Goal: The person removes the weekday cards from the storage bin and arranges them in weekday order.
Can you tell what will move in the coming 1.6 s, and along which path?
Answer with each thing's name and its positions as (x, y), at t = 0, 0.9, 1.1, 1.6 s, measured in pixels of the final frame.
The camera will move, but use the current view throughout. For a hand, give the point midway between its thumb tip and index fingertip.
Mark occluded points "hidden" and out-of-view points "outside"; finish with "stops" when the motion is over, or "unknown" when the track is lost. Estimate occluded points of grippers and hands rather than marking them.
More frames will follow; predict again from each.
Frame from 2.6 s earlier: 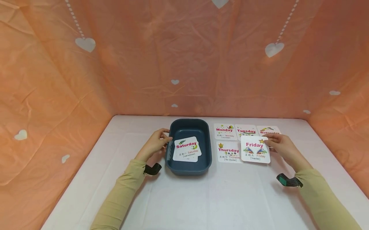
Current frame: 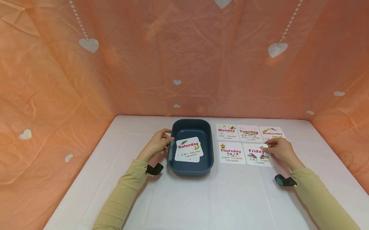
right hand: (262, 148) (261, 134) (252, 125) (219, 119)

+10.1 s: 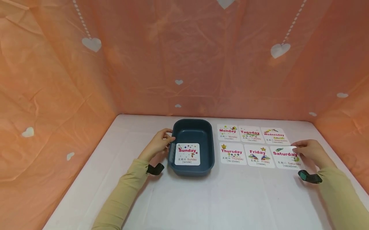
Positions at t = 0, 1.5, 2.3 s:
right hand: (290, 149) (289, 144) (250, 114)

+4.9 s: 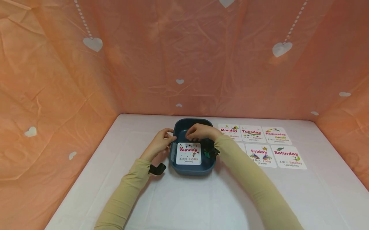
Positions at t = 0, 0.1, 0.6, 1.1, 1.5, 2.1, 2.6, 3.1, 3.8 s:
white Sunday card: (189, 153) (189, 153) (189, 153) (189, 154) (189, 154) (190, 154) (190, 152) (190, 152) (195, 137)
right hand: (184, 138) (184, 138) (186, 142) (187, 145) (188, 146) (189, 147) (191, 144) (192, 143) (198, 126)

